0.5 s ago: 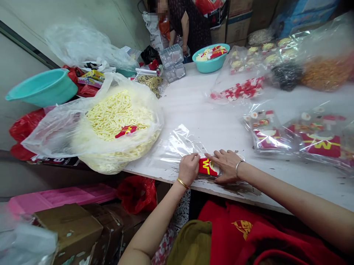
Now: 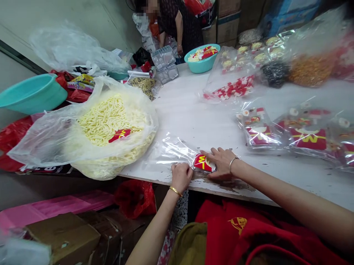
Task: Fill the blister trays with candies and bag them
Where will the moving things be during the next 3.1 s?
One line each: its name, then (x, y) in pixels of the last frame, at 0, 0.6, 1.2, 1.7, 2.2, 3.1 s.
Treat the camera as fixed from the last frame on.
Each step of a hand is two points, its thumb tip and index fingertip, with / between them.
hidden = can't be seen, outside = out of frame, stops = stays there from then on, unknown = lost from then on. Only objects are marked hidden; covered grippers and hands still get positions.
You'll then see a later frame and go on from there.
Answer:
bagged candy blister tray with red fries carton: (211, 163) (217, 161) (224, 161) (226, 159) (224, 157) (222, 174)
left hand: (190, 168)/(190, 173) (205, 169)/(204, 174) (209, 167)/(215, 154) (212, 163)/(215, 153) (208, 158)/(209, 156) (260, 148)/(248, 149)
right hand: (209, 176)/(201, 151) (208, 164)/(206, 152) (236, 171)/(243, 154) (240, 173)/(252, 160) (241, 170)/(247, 160) (260, 155)/(256, 159)

